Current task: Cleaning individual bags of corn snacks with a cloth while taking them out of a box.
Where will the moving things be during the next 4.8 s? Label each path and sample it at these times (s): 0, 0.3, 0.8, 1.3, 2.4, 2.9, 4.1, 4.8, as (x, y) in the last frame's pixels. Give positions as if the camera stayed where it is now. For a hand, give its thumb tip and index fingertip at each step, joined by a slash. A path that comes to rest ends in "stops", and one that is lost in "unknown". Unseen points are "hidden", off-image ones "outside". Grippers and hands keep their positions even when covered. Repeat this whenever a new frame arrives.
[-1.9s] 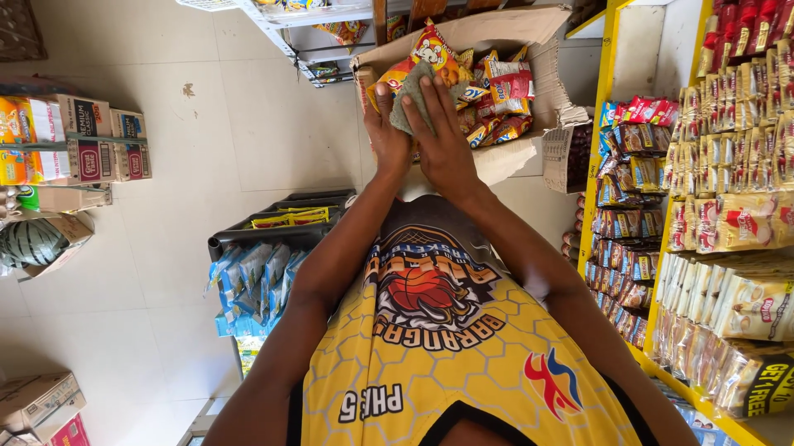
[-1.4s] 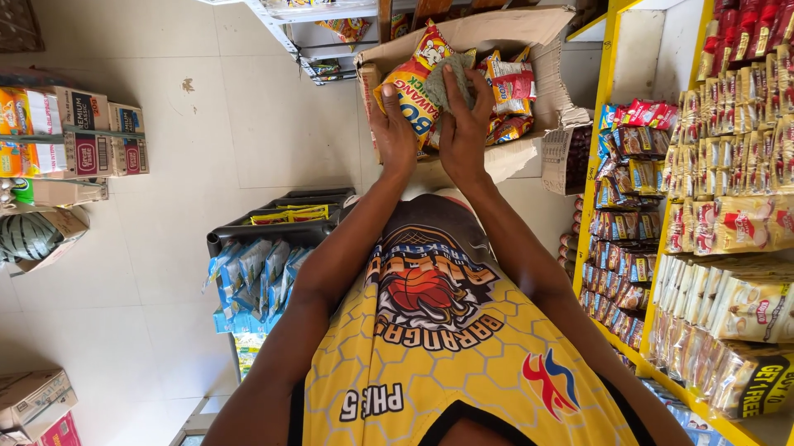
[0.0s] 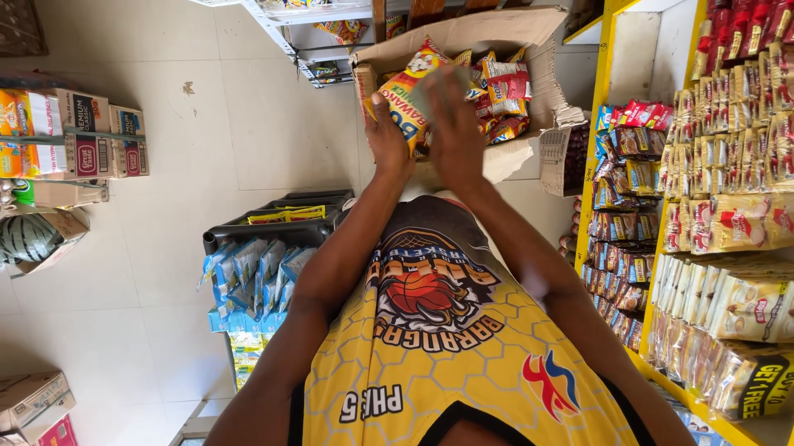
yellow and red Boy Bawang corn snack bag: (412, 95) (415, 102) (424, 95) (422, 100) (426, 98) (437, 115) (439, 125) (444, 118)
grey-green cloth: (439, 89) (453, 88) (422, 121) (455, 103) (453, 94) (441, 98) (459, 96) (467, 97)
left hand: (374, 98)/(394, 104) (379, 99)/(398, 108) (384, 107)/(405, 114) (388, 104)/(410, 105) (405, 99)/(412, 85) (413, 128)/(419, 90) (413, 140)/(423, 95) (415, 138)/(423, 93)
right hand: (443, 127)/(427, 85) (453, 112)/(435, 82) (435, 134)/(414, 113) (453, 124)/(443, 101) (462, 132)/(452, 80) (468, 125)/(440, 76) (471, 135)/(450, 84) (478, 128)/(464, 80)

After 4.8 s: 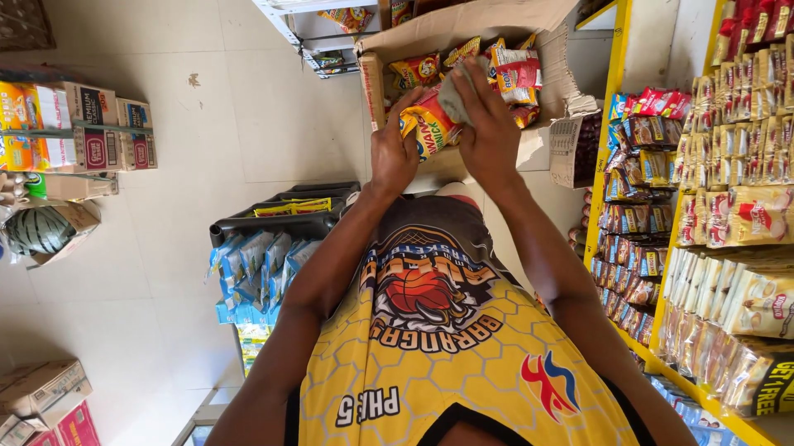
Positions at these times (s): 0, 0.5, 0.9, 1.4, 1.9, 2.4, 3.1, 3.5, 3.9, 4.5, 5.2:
yellow and red Boy Bawang corn snack bag: (435, 116) (442, 97) (429, 71) (408, 60) (405, 107) (409, 116) (404, 115) (400, 120) (410, 123) (435, 111) (443, 46)
grey-green cloth: (458, 95) (467, 71) (461, 55) (443, 76) (451, 92) (435, 109) (424, 124) (433, 129) (436, 106) (488, 108) (505, 88)
left hand: (407, 138)/(413, 92) (412, 112)/(423, 71) (403, 69)/(413, 44) (375, 62)/(392, 55) (376, 98)/(390, 86) (381, 109)/(391, 100) (372, 120)/(385, 127) (368, 123)/(383, 121) (386, 119)/(398, 105) (419, 82)/(425, 85) (440, 58)/(441, 42)
right hand: (470, 126)/(453, 79) (476, 107)/(465, 52) (473, 92)/(464, 32) (457, 107)/(445, 51) (455, 120)/(443, 78) (450, 144)/(439, 89) (430, 147)/(405, 117) (449, 147)/(431, 105) (456, 129)/(437, 83) (488, 135)/(490, 94) (488, 118)/(501, 75)

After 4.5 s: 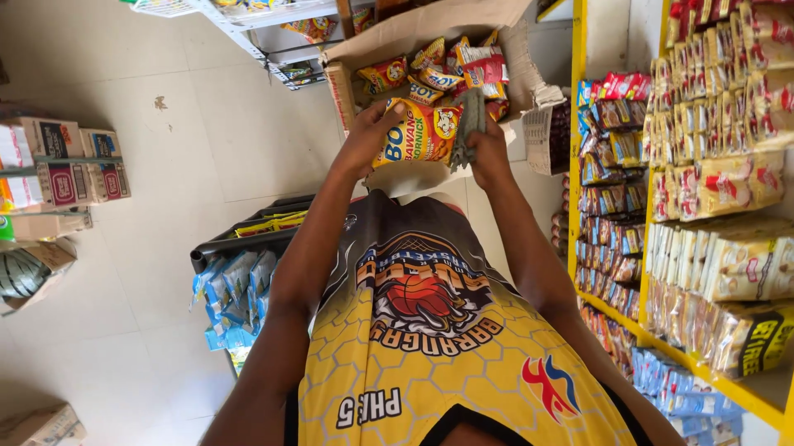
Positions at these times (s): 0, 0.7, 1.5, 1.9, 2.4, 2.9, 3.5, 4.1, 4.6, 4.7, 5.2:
yellow and red Boy Bawang corn snack bag: (418, 133) (422, 73) (430, 100) (436, 119) (432, 112) (442, 105) (443, 108) (441, 106) (435, 104) (432, 102) (428, 101)
grey-green cloth: (469, 124) (485, 109) (437, 115) (467, 87) (453, 98) (438, 104) (466, 88) (454, 107) (469, 106) (463, 102) (460, 107)
left hand: (400, 107)/(406, 107) (420, 85)/(419, 68) (444, 123)/(432, 102) (445, 143)/(435, 117) (439, 140)/(432, 113) (445, 137)/(436, 104) (460, 133)/(444, 112) (450, 135)/(443, 106) (444, 131)/(436, 106) (445, 130)/(435, 102) (437, 114)/(425, 100)
right hand: (471, 149)/(469, 109) (471, 138)/(479, 96) (459, 132)/(426, 118) (478, 115)/(462, 77) (471, 126)/(448, 97) (456, 129)/(437, 94) (476, 108)/(461, 73) (472, 126)/(447, 96) (482, 128)/(465, 91) (477, 128)/(465, 83) (466, 127)/(472, 82)

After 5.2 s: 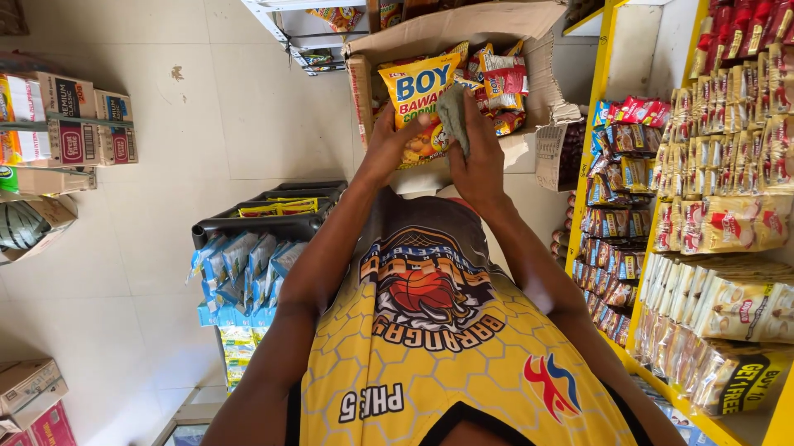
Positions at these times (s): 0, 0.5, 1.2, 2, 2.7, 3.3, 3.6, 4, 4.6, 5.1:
yellow and red Boy Bawang corn snack bag: (422, 107) (429, 110) (430, 107) (448, 118) (442, 126) (470, 124) (445, 113) (458, 104) (440, 91) (426, 96)
grey-green cloth: (452, 116) (453, 110) (439, 125) (444, 116) (489, 106) (495, 82) (498, 92) (479, 104) (466, 107) (453, 114)
left hand: (429, 120)/(420, 105) (422, 110)/(417, 90) (418, 116)/(424, 103) (453, 156)/(447, 105) (446, 153)/(440, 122) (474, 153)/(464, 112) (460, 138)/(443, 113) (456, 129)/(447, 110) (454, 123)/(447, 99) (447, 129)/(438, 104)
right hand: (457, 137)/(466, 93) (444, 126)/(455, 92) (429, 152)/(445, 110) (443, 149)/(438, 110) (502, 98)/(511, 75) (495, 91)/(507, 67) (509, 94)/(528, 67) (454, 119)/(492, 84) (459, 137)/(471, 97) (454, 140)/(461, 99)

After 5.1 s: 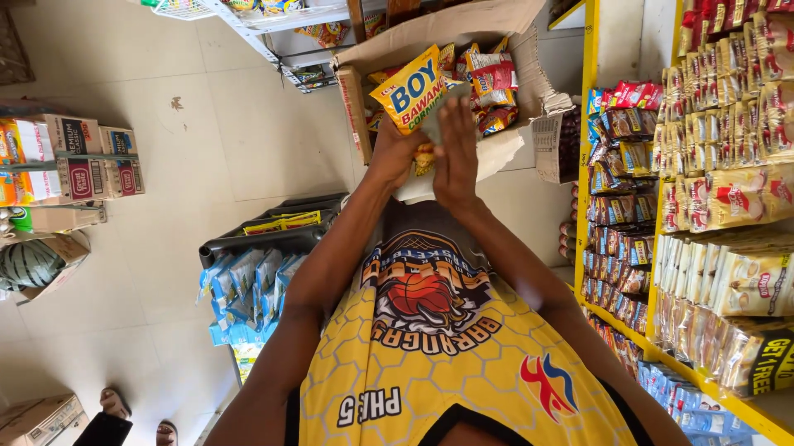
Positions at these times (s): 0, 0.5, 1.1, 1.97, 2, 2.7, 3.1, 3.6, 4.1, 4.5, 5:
yellow and red Boy Bawang corn snack bag: (413, 104) (408, 109) (438, 128) (438, 110) (438, 109) (431, 89) (415, 112) (416, 114) (424, 106) (430, 118) (443, 106)
grey-green cloth: (440, 119) (484, 104) (464, 76) (478, 93) (479, 93) (444, 120) (446, 91) (429, 104) (420, 122) (437, 102) (427, 103)
left hand: (437, 134)/(426, 110) (427, 130)/(412, 113) (449, 149)/(441, 124) (444, 127)/(434, 109) (443, 125)/(432, 107) (414, 99)/(414, 74) (405, 119)/(420, 109) (401, 108)/(422, 110) (402, 100)/(419, 92) (428, 162)/(426, 103) (433, 155)/(435, 99)
right hand: (444, 143)/(447, 103) (492, 105)/(494, 87) (469, 88)/(474, 62) (471, 106)/(480, 80) (470, 106)/(478, 82) (441, 152)/(446, 108) (440, 128)/(443, 81) (429, 145)/(422, 97) (420, 156)/(416, 114) (441, 132)/(429, 92) (424, 130)/(427, 90)

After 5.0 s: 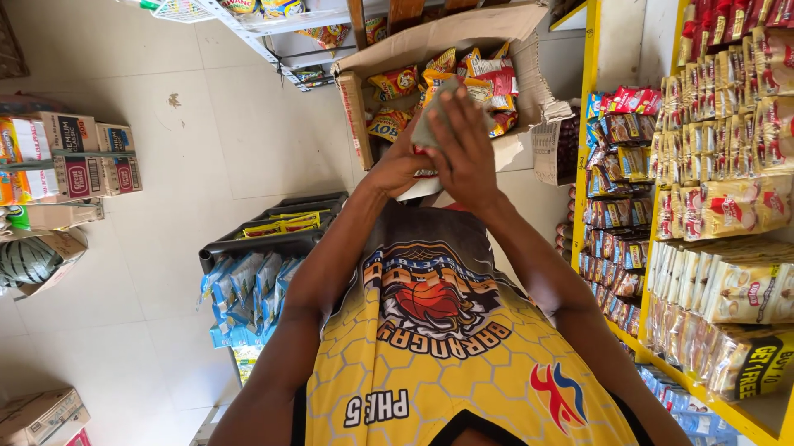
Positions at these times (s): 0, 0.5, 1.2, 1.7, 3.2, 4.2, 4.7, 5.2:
yellow and red Boy Bawang corn snack bag: (449, 118) (471, 115) (464, 100) (454, 89) (438, 87) (446, 71) (436, 82) (438, 61)
grey-green cloth: (434, 118) (492, 95) (481, 85) (481, 88) (464, 68) (467, 65) (455, 52) (454, 42)
left hand: (439, 166)/(441, 110) (472, 163)/(469, 104) (480, 144)/(457, 89) (467, 130)/(444, 82) (434, 100)/(423, 72) (444, 89)/(429, 61) (435, 94)/(430, 72) (424, 81)/(428, 62)
right hand: (431, 144)/(435, 105) (492, 123)/(490, 80) (489, 122)/(475, 85) (480, 120)/(479, 69) (455, 83)/(473, 37) (459, 85)/(476, 38) (453, 75)/(456, 26) (441, 94)/(452, 39)

